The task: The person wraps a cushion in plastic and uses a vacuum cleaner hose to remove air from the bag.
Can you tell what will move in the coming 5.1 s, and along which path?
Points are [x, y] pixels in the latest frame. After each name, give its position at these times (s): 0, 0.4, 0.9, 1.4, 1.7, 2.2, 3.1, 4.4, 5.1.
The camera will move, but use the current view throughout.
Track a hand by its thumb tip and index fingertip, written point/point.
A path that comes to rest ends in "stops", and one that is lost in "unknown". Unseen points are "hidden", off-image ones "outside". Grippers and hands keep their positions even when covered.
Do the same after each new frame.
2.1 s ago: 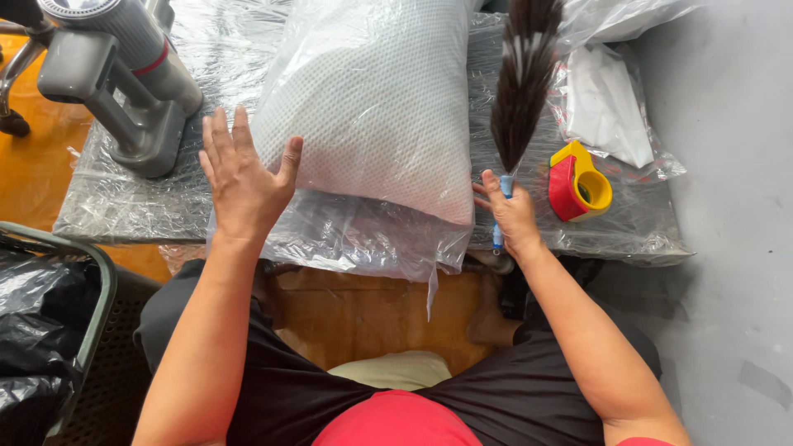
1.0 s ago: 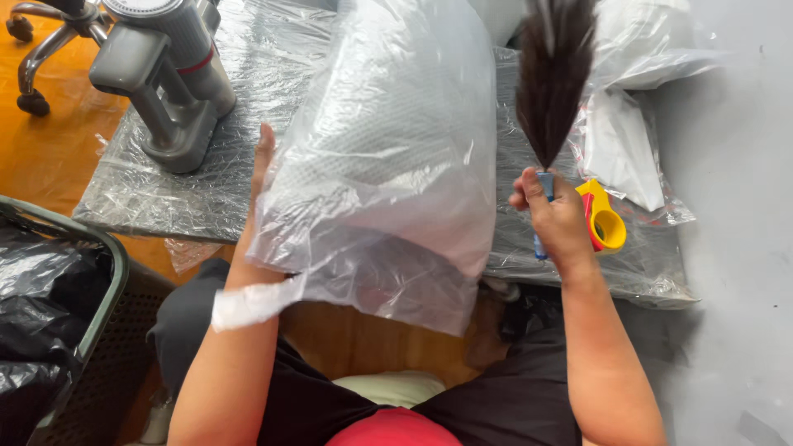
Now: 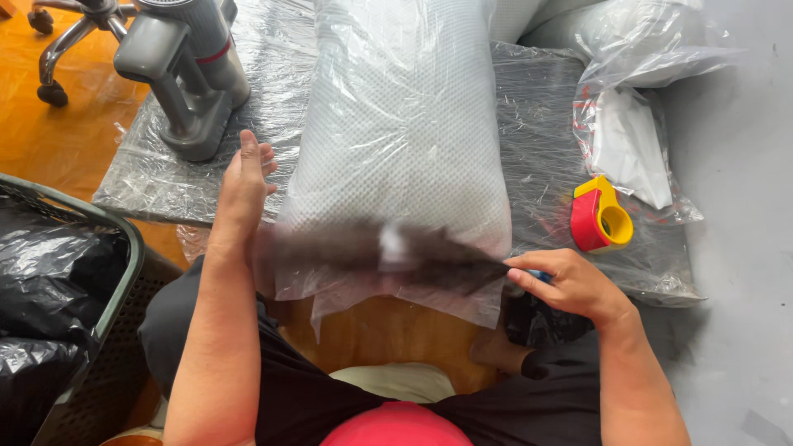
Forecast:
white cushion in clear plastic bag: [399, 142] [407, 141] [406, 155] [408, 154] [414, 138] [404, 123] [415, 142] stops
brown feather duster with blue handle: [403, 254] [555, 123] [671, 175] [664, 203] stops
vacuum hose with grey nozzle: [514, 285] [514, 285] [514, 285] hidden hidden hidden hidden hidden [462, 307]
left hand: [245, 131]/[270, 146] [331, 156]/[303, 155] [347, 178]/[293, 160] [325, 159]/[291, 161] [337, 152]/[346, 148] [453, 215]/[467, 162] [362, 165]/[319, 126] [446, 260]/[447, 265] [456, 254]/[452, 256]
right hand: [517, 268]/[503, 263] [562, 200]/[556, 203] [664, 245]/[678, 230] [485, 240]/[519, 191] [463, 228]/[502, 190] [479, 196]/[478, 187] [505, 174]/[497, 165] [482, 295]/[505, 288] [460, 329]/[464, 299]

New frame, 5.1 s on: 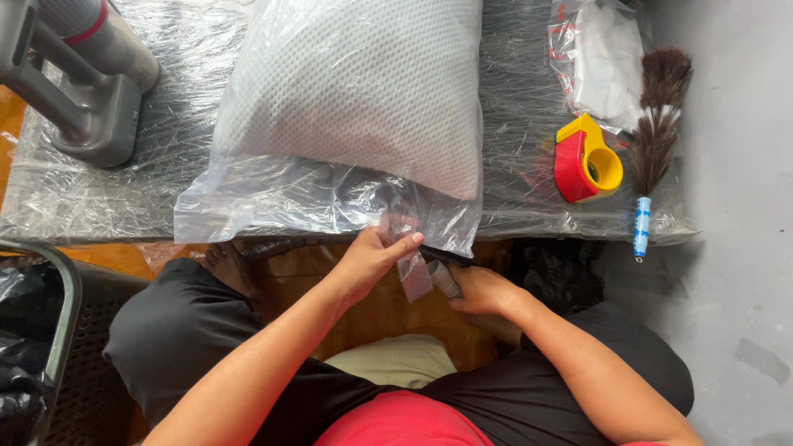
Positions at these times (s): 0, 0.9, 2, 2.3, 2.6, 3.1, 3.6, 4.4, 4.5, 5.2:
vacuum hose with grey nozzle: [446, 280] [473, 282] [464, 258] [465, 250] [465, 252] [463, 256] [463, 254] [468, 254] [467, 254] [472, 259]
left hand: [425, 238]/[423, 238] [438, 248]/[423, 233] [447, 235]/[433, 233] [446, 235]/[433, 235] [447, 236]/[430, 241] [445, 237]/[433, 238] [443, 239]/[425, 241] [445, 243]/[429, 251] [444, 245]/[432, 253] [457, 259]/[446, 237]
right hand: [447, 304]/[448, 270] [477, 313]/[483, 289] [462, 287]/[479, 220] [464, 279]/[471, 213] [462, 278]/[464, 225] [462, 267]/[465, 233] [463, 261]/[464, 229] [465, 253]/[469, 222] [466, 252]/[471, 229] [466, 243]/[480, 236]

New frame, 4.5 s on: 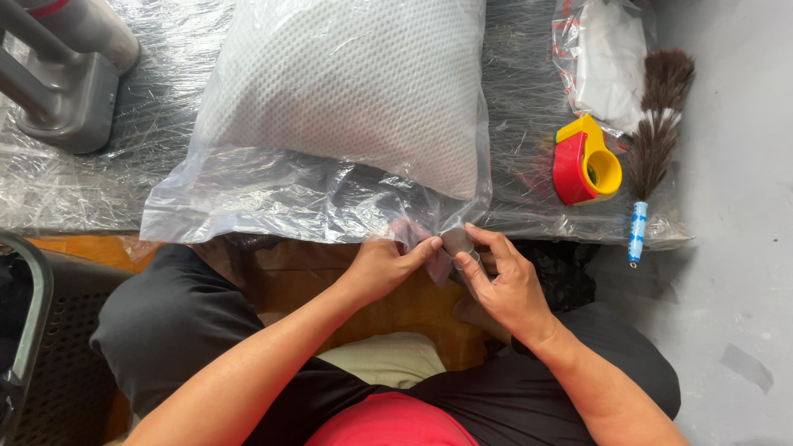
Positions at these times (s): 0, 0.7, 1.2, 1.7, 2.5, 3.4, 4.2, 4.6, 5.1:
white cushion in clear plastic bag: [343, 109] [342, 108] [341, 105] [343, 104] [343, 103] [351, 73] [354, 77] [365, 69] [368, 74]
vacuum hose with grey nozzle: [462, 256] [467, 262] [456, 260] [458, 268] [453, 258] [444, 257] [451, 245] [461, 251] [462, 260]
left hand: [439, 247]/[426, 254] [452, 262]/[441, 238] [456, 262]/[453, 226] [452, 277]/[434, 220] [455, 264]/[446, 249] [450, 235]/[433, 220] [450, 249]/[442, 251] [382, 222]/[389, 253] [320, 225]/[348, 259]
right hand: [460, 255]/[466, 230] [461, 245]/[476, 238] [464, 213]/[465, 214] [476, 226]/[470, 227] [460, 192]/[446, 215] [430, 206]/[434, 206] [428, 209]/[427, 200] [433, 203]/[435, 205] [433, 210]/[435, 211]

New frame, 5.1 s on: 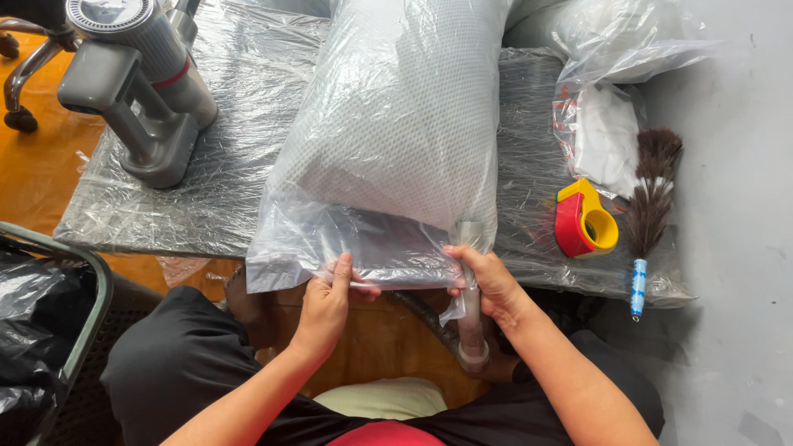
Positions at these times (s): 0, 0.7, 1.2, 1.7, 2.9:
white cushion in clear plastic bag: [396, 136] [393, 163] [377, 193] [380, 212] [396, 162]
vacuum hose with grey nozzle: [470, 297] [463, 315] [474, 325] [481, 313] [469, 313]
left hand: [347, 254]/[368, 286] [130, 361]/[164, 369] outside outside outside
right hand: [445, 251]/[447, 252] [443, 261]/[450, 267] [452, 252]/[448, 250] [460, 232]/[464, 238] [441, 262]/[450, 271]

